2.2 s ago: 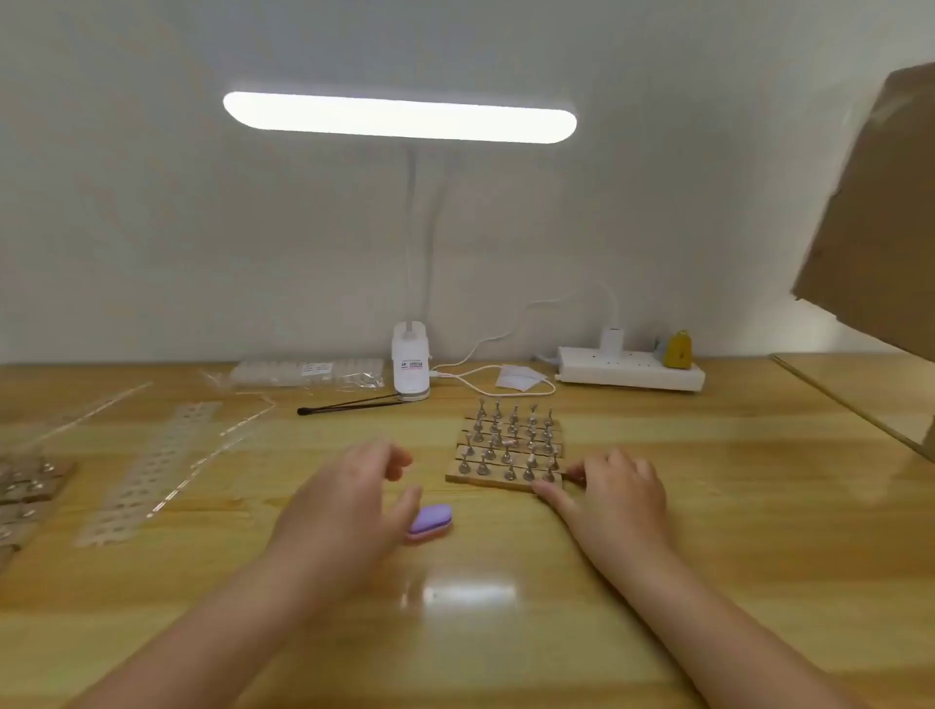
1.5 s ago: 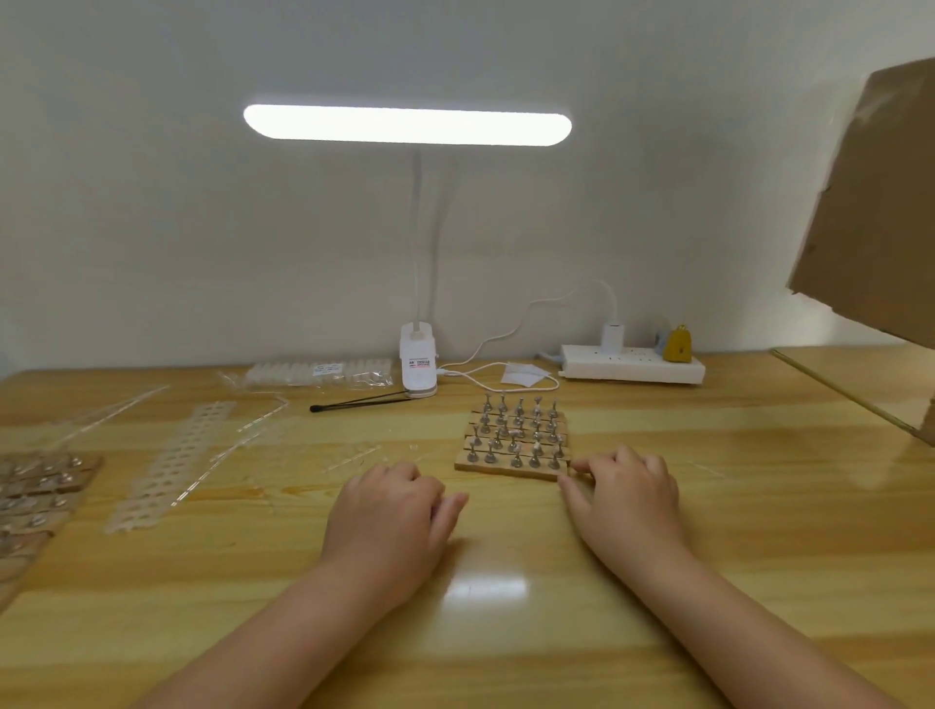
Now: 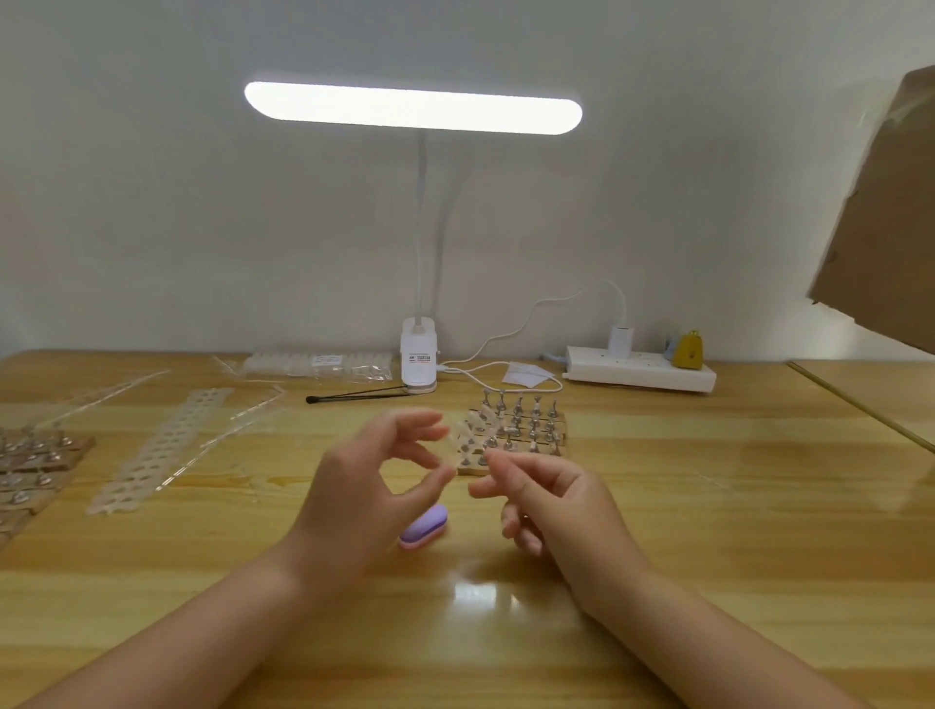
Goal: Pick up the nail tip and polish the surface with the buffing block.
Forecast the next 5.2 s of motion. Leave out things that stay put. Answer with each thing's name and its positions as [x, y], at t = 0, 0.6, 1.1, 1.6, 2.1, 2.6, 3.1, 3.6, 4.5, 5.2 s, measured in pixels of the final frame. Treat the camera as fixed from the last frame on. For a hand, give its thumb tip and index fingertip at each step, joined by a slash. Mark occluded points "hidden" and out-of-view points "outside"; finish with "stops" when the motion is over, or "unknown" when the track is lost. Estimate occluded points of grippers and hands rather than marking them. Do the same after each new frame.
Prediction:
purple and pink buffing block: [424, 526] [424, 526] [424, 526] [424, 526] [424, 526] [424, 526] [422, 519] [421, 511] [483, 484] [474, 480]
wooden display strip with five pegs: [475, 469] [475, 469] [475, 469] [475, 469] [517, 501] [487, 500] stops
short clear strip of nail tips: [479, 433] [505, 451] [513, 454] [593, 443] [599, 473] hidden hidden hidden hidden hidden
translucent nail tip: hidden [481, 463] [474, 486] hidden hidden hidden [481, 500] [508, 464] hidden [500, 480]
small metal nail holder peg: [466, 454] [466, 454] [466, 454] [466, 454] [468, 484] [470, 485] [470, 485] [470, 485] hidden hidden
left hand: [454, 473]/[444, 412] [483, 483]/[477, 453] [482, 487]/[469, 492] [440, 468]/[437, 478] [443, 479]/[436, 489] [451, 488]/[469, 462] [492, 509]/[493, 455] [450, 491]/[442, 482] [495, 499]/[488, 431] [483, 486]/[480, 419]
right hand: [490, 464]/[477, 459] [496, 476]/[502, 475] [497, 483]/[510, 482] [578, 442]/[588, 471] [585, 471]/[589, 488] [587, 473]/[613, 455] [478, 509]/[480, 512] [513, 472]/[498, 471] [501, 486]/[498, 486] [503, 482]/[506, 486]

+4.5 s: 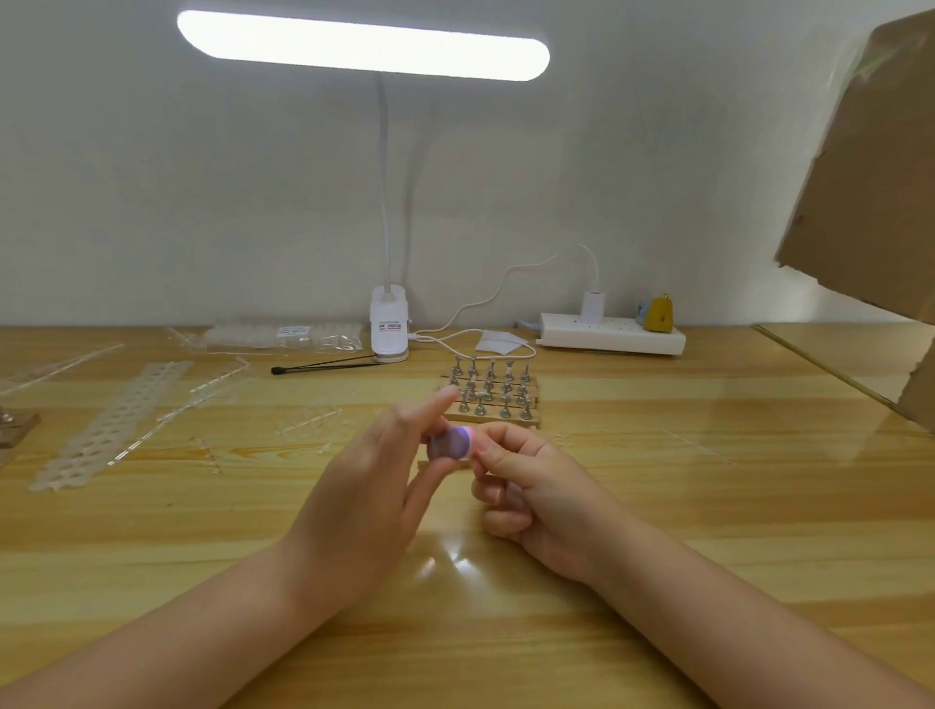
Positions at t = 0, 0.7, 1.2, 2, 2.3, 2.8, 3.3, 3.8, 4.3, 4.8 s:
purple and pink buffing block: [450, 443] [440, 440] [455, 447] [435, 441] [442, 443] [456, 448] [429, 435] [465, 463] [443, 436] [451, 440]
left hand: [462, 457]/[453, 388] [449, 445]/[445, 376] [464, 455]/[456, 390] [448, 450]/[445, 388] [458, 449]/[444, 379] [466, 454]/[466, 392] [438, 434]/[442, 383] [474, 462]/[473, 404] [460, 449]/[433, 382] [458, 449]/[444, 390]

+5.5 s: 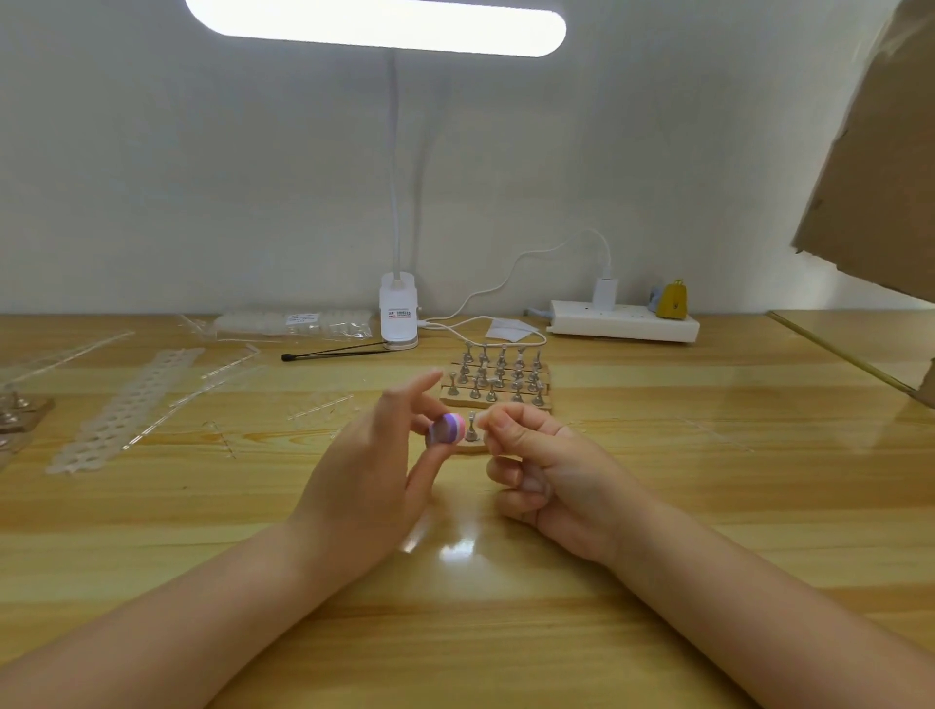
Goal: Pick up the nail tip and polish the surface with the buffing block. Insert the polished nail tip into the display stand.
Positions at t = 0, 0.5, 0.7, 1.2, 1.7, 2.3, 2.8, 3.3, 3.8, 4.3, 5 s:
purple and pink buffing block: [446, 430] [467, 445] [446, 425] [461, 432] [444, 460] [451, 489] stops
wooden display strip with five pegs: [472, 447] [472, 447] [472, 447] [472, 447] [472, 447] [472, 447] [472, 447] [497, 444] [479, 448] [469, 453] [469, 453]
translucent nail tip: [481, 421] [478, 427] [477, 429] [481, 424] [486, 419] [463, 440] [427, 435] [434, 435] [439, 435] [454, 449] [440, 435]
small metal nail holder peg: hidden hidden hidden hidden hidden hidden [450, 433] [449, 433] [450, 437] [469, 441] [471, 445]
left hand: [459, 435]/[446, 367] [482, 444]/[474, 381] [462, 431]/[445, 361] [470, 441]/[458, 369] [451, 475]/[459, 377] [477, 457]/[452, 367] [436, 440]/[412, 374] [434, 441]/[413, 377] [442, 442]/[413, 369] [460, 458]/[444, 375] [452, 447]/[430, 367]
right hand: [485, 418]/[476, 425] [475, 432]/[468, 438] [478, 429]/[479, 440] [485, 424]/[483, 428] [488, 412]/[480, 430] [470, 420]/[470, 452] [527, 425]/[551, 416] [527, 438]/[540, 413] [489, 433]/[498, 442] [469, 440]/[462, 442] [473, 444]/[465, 442]

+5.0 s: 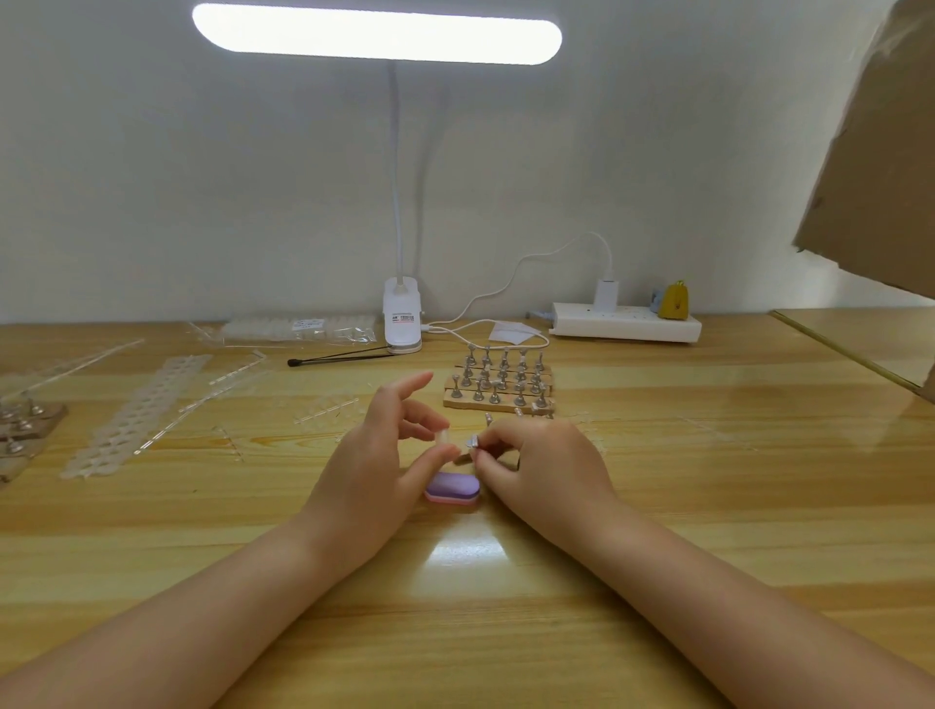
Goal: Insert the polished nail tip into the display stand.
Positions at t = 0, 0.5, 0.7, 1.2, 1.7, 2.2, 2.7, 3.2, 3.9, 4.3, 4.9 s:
translucent nail tip: [444, 437] [456, 435] [458, 437] [460, 436] [464, 439] [463, 431] [464, 432] [466, 432] [468, 433] stops
left hand: [456, 449]/[433, 370] [474, 454]/[446, 374] [476, 456]/[446, 375] [477, 453]/[445, 376] [485, 460]/[446, 367] [474, 441]/[437, 377] [475, 453]/[452, 400] [478, 449]/[460, 376] [481, 459]/[456, 377] [479, 448]/[452, 375] [484, 450]/[461, 374]

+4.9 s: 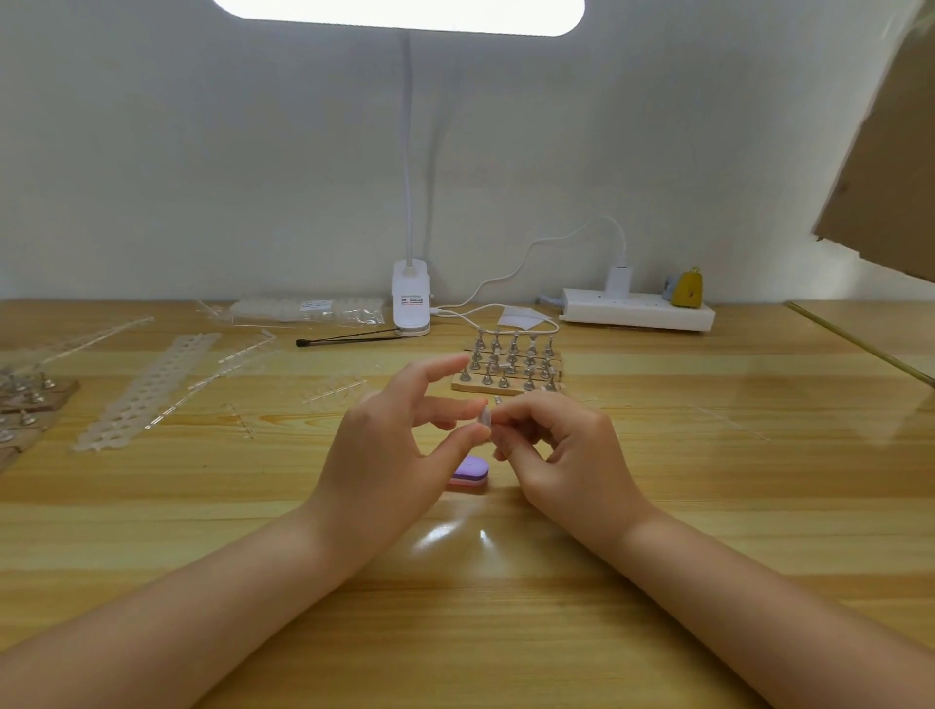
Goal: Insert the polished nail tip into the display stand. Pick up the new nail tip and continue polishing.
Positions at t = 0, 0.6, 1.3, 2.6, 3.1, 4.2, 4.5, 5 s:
short clear strip of nail tips: hidden hidden hidden hidden hidden hidden [548, 353] [480, 377]
translucent nail tip: [485, 415] [475, 412] [472, 401] hidden [479, 406] stops
left hand: [494, 431]/[473, 354] [489, 426]/[467, 349] [483, 412]/[470, 385] [481, 423]/[477, 404] [483, 415]/[476, 381] [443, 417]/[452, 380] [458, 405]/[456, 369] [479, 407]/[469, 416]
right hand: [494, 427]/[484, 419] [481, 430]/[479, 423] [495, 420]/[484, 419] [495, 437]/[463, 423] [495, 435]/[468, 421] [623, 419]/[621, 418] [545, 389]/[540, 378] [482, 421]/[478, 397]

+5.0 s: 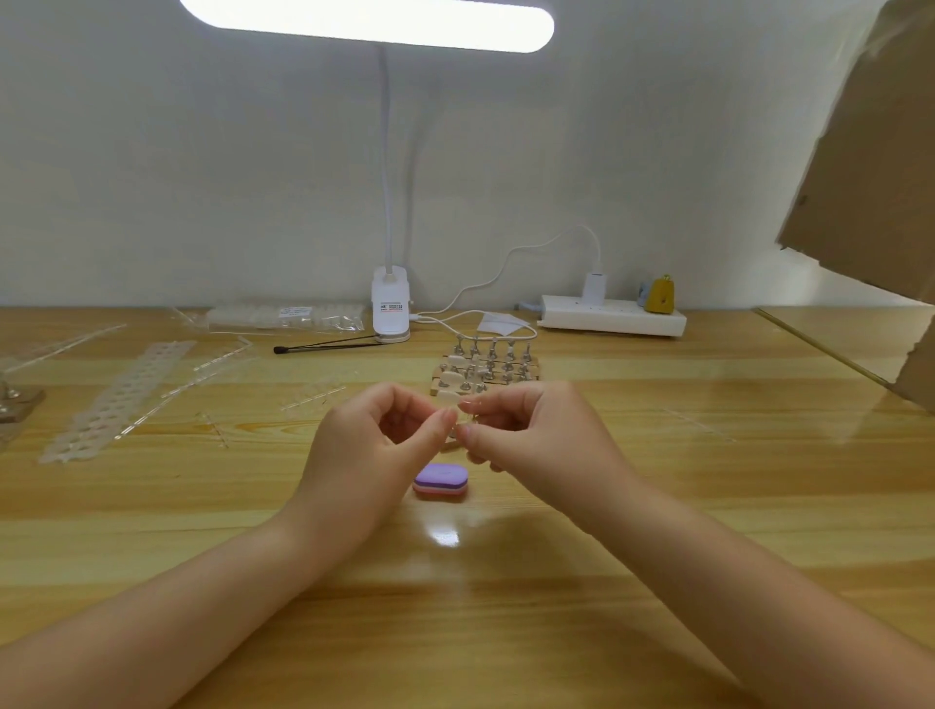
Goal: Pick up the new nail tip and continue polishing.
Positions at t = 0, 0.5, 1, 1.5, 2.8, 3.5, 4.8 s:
purple and pink buffing block: [441, 479] [441, 479] [441, 479] [441, 479] [441, 479] [441, 479] [456, 390]
short clear strip of nail tips: [456, 383] [457, 400] [573, 367] hidden hidden hidden hidden
translucent nail tip: [457, 414] [453, 419] [439, 417] [442, 419] [470, 422] [452, 431] [500, 382]
left hand: [454, 413]/[445, 422] [454, 429]/[454, 432] [439, 420]/[435, 432] [446, 431]/[443, 439] [448, 433]/[472, 411] [466, 450]/[462, 412] [474, 379]/[458, 335]
right hand: [458, 427]/[454, 403] [465, 427]/[458, 413] [571, 398]/[582, 370] [589, 414]/[601, 417] [458, 437]/[455, 439] [457, 429]/[452, 440] [497, 383]/[494, 408]

